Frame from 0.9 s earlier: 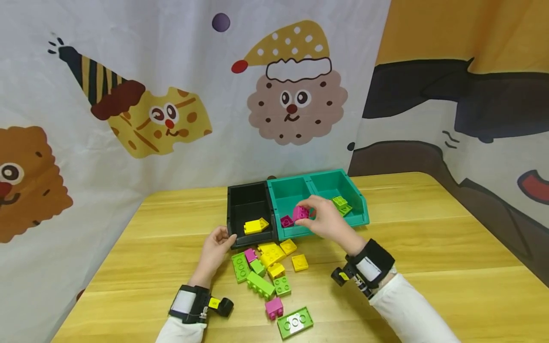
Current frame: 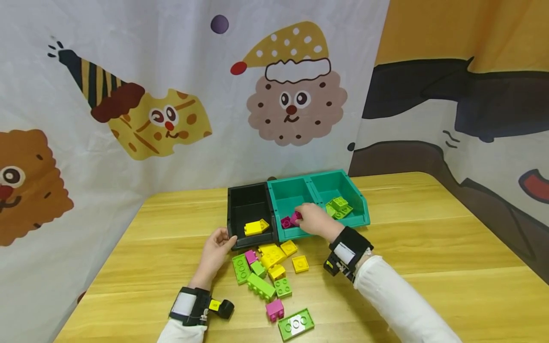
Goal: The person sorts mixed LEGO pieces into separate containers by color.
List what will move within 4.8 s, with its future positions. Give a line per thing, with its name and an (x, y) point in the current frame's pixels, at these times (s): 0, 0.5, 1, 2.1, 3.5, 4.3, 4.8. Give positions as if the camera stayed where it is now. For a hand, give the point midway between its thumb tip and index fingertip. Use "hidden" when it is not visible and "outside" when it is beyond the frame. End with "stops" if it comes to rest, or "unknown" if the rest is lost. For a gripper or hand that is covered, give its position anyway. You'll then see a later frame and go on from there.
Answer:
right hand: (298, 218) (296, 219) (301, 224) (291, 233) (295, 262) (297, 269) (293, 268)

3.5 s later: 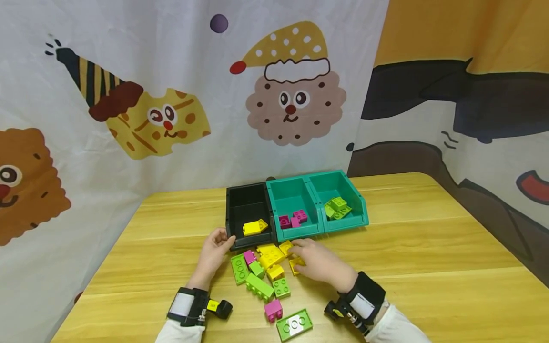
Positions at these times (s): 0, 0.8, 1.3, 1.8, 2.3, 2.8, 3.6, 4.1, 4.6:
flat yellow square piece: (295, 265) (296, 264) (294, 263) (294, 260) (287, 240) (266, 210) hidden hidden (259, 218)
right hand: (294, 262) (295, 270) (292, 268) (291, 265) (283, 243) (264, 215) (265, 227) stops

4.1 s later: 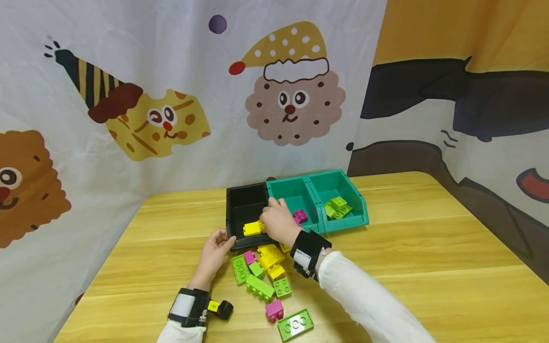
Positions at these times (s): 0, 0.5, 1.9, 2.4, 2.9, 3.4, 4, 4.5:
flat yellow square piece: (285, 248) (285, 248) (285, 248) (286, 247) (296, 258) (296, 261) (296, 257) (297, 252)
right hand: (265, 228) (265, 230) (292, 250) (289, 258) (293, 259) (295, 267) (295, 264) (294, 258)

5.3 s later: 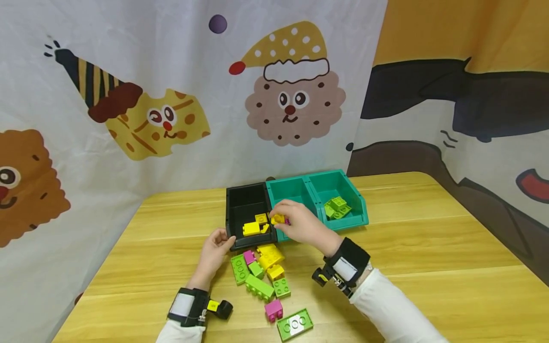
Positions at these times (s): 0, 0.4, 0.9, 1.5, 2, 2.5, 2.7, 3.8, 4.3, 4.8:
flat yellow square piece: (278, 219) (267, 216) (259, 222) hidden hidden (242, 223) stops
right hand: (274, 223) (264, 219) (260, 224) (262, 230) (260, 231) (255, 241) (255, 238) (277, 263) (284, 293) (301, 317)

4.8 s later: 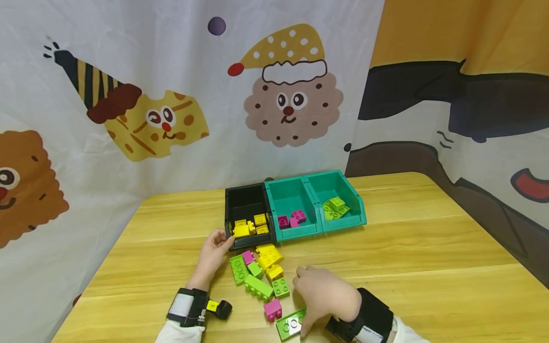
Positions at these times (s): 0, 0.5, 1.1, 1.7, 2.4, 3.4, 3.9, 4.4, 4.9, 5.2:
long flat lime green piece: (293, 325) (291, 326) (291, 327) (292, 308) (300, 253) (330, 194) (332, 203) stops
right hand: (300, 316) (298, 334) (301, 332) (301, 317) (301, 257) (334, 194) (337, 205) (335, 210) (336, 212) (335, 207)

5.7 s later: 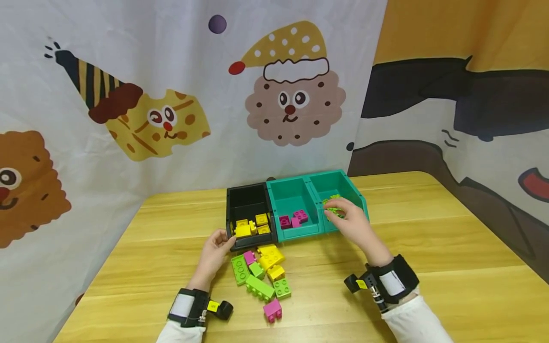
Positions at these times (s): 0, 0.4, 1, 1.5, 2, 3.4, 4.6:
yellow square brick: (276, 272) (276, 272) (276, 272) (275, 272) (276, 271) (277, 275) (281, 262)
right hand: (328, 211) (312, 221) (274, 263) (272, 278) (274, 278) (274, 276) (277, 259)

